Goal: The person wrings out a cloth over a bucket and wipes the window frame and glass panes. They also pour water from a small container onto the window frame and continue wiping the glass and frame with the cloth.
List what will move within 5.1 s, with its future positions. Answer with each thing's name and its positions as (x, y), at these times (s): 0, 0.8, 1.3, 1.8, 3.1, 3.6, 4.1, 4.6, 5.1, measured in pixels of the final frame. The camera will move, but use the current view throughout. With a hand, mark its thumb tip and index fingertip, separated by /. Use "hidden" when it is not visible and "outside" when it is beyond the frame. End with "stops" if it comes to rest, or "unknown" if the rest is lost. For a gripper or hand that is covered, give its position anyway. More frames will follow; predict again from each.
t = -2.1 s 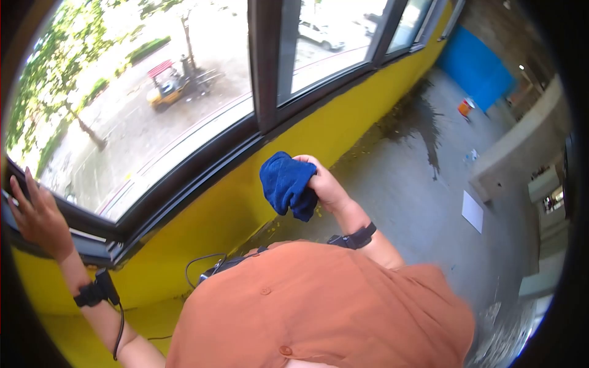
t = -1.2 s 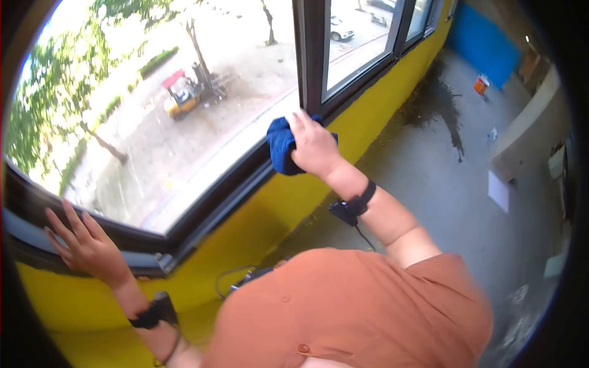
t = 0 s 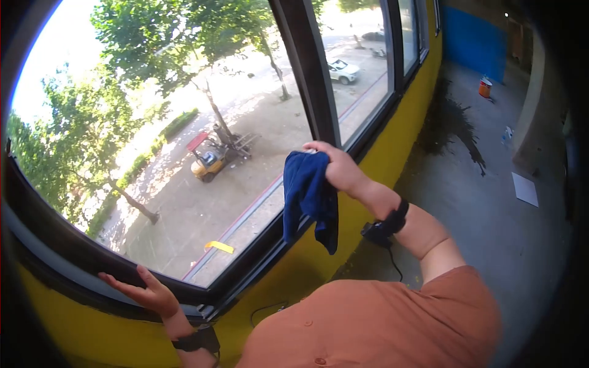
blue cloth: (308, 193) (106, 136) (198, 193) (191, 227) (278, 81) outside (147, 236) (246, 258) (329, 215)
dark-framed sliding window sash: (175, 133) (179, 145) (176, 139) (175, 139) (166, 91) (161, 102) (171, 139) (197, 160) (222, 138)
left hand: (134, 270)/(104, 274) (138, 279)/(133, 267) (139, 276)/(132, 266) (138, 273)/(138, 262) (150, 269)/(127, 264) (151, 269)/(125, 265) (137, 286)/(132, 260) (140, 277)/(135, 262) (174, 236)/(156, 224)
right hand: (309, 160)/(306, 149) (73, 159)/(49, 145) (193, 181)/(171, 171) (182, 237)/(159, 231) (289, 24)/(271, 33) unknown

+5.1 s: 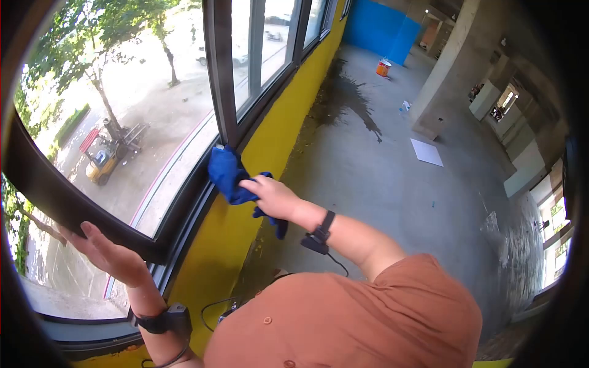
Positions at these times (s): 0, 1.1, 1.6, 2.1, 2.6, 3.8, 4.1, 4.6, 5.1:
blue cloth: (235, 179) (278, 147) (290, 166) (349, 184) (348, 193) (99, 232) (45, 216) (78, 12) (127, 63)
dark-framed sliding window sash: (124, 97) (218, 57) (227, 52) (246, 29) (255, 40) (127, 104) stops
left hand: (80, 223)/(60, 216) (184, 84)/(149, 83) (176, 85)/(166, 94) (216, 60)/(185, 65) (213, 62)/(182, 66) (202, 292)/(68, 248) (40, 251)/(25, 218) (78, 8)/outside (128, 51)/(139, 36)
right hand: (259, 198)/(243, 184) (286, 140)/(279, 127) (296, 161)/(286, 150) (348, 175)/(344, 165) (354, 186)/(347, 172) (115, 240)/(68, 194) (105, 287)/(44, 245) (147, 183)/(121, 142) (150, 193)/(131, 160)

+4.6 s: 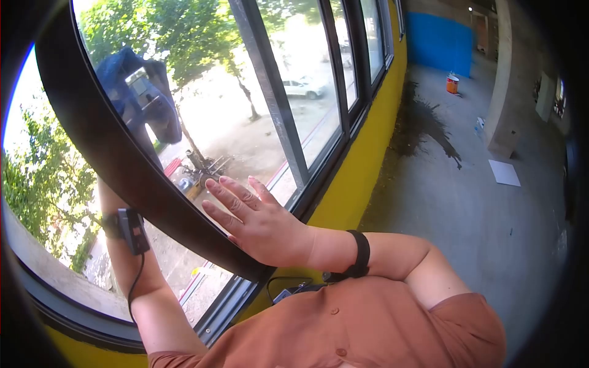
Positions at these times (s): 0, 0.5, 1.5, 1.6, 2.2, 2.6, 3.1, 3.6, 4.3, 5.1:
blue cloth: (140, 94) (204, 128) (260, 210) (253, 216) (175, 160) (125, 113) (219, 215) (231, 227) hidden (310, 175)
left hand: (139, 92)/(141, 69) (202, 120)/(209, 103) (268, 200)/(275, 186) (247, 219)/(255, 204) (166, 201)/(177, 189) (131, 195)/(141, 183) (195, 206)/(202, 188) (219, 227)/(227, 208) unknown
right hand: (231, 233)/(208, 202) (234, 240)/(217, 213) (252, 264)/(239, 243) (252, 265)/(239, 242) (335, 196)/(332, 190) (389, 208)/(386, 204) (380, 219)/(379, 216) (386, 220)/(384, 216) (409, 208)/(407, 205) (450, 225)/(447, 224)

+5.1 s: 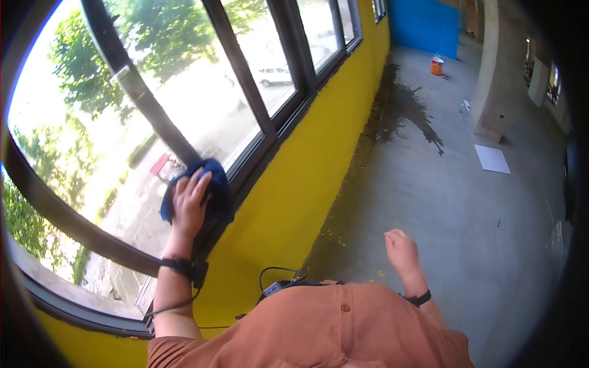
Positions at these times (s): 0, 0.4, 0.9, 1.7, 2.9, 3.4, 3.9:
blue cloth: (202, 191) (222, 211) (308, 154) (303, 48) (270, 51) (241, 44) (282, 109)
dark-framed sliding window sash: (87, 147) (91, 141) (118, 140) stops
left hand: (206, 195)/(209, 175) (220, 211)/(216, 192) (285, 140)/(283, 130) (304, 127)/(300, 123) (289, 166)/(289, 167) (283, 170)/(283, 171) (286, 166)/(287, 168)
right hand: (388, 237)/(386, 235) (400, 240)/(399, 237) (332, 163)/(330, 135) (306, 54)/(300, 39) (284, 49)/(273, 43) (255, 50)/(247, 34) (292, 107)/(280, 105)

